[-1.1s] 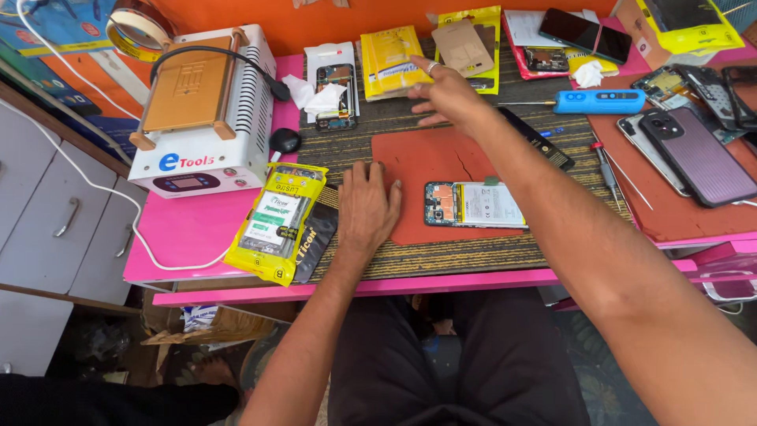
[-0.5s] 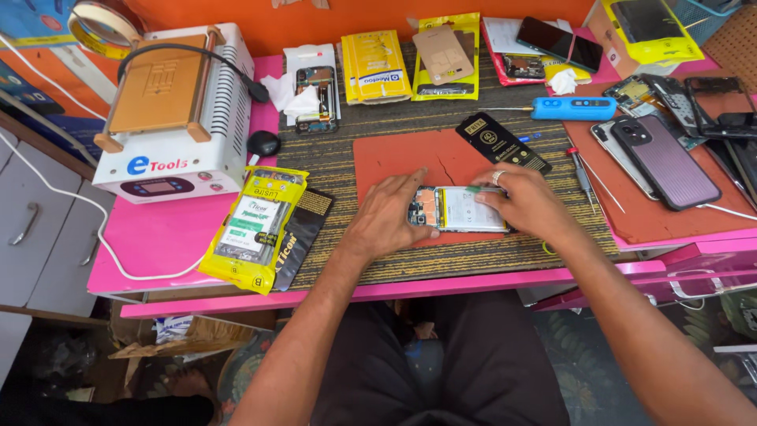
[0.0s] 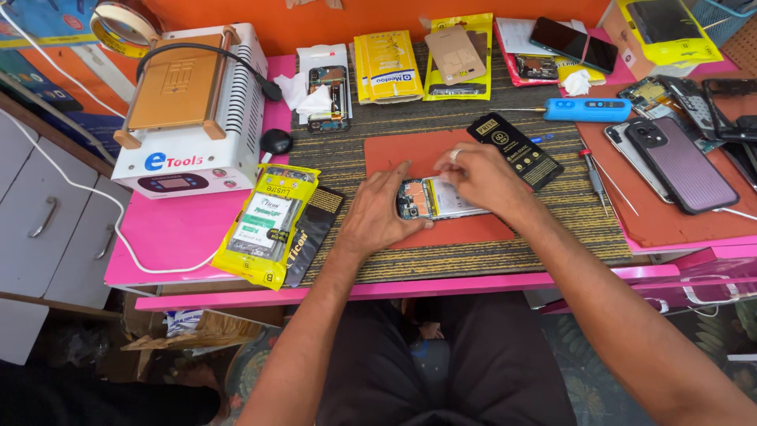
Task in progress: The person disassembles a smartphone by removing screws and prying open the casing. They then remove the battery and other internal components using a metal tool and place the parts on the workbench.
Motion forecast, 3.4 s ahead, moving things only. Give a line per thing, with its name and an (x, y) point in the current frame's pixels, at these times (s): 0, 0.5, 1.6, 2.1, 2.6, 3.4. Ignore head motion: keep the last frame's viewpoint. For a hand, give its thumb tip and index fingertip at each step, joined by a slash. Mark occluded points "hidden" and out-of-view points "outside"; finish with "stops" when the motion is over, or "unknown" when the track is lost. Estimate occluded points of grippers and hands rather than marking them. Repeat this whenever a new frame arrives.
opened smartphone with exposed battery: (446, 198) (448, 201) (450, 202) (448, 189) (461, 157) (441, 184)
left hand: (429, 229)/(404, 160) (428, 225)/(403, 161) (441, 182)/(440, 179) (433, 163)/(424, 162) (459, 167)/(452, 157) (495, 173)/(499, 131)
right hand: (446, 176)/(439, 170) (436, 185)/(428, 183) (454, 180)/(455, 173) (481, 153)/(483, 158) (472, 159)/(467, 162) (461, 178)/(459, 175)

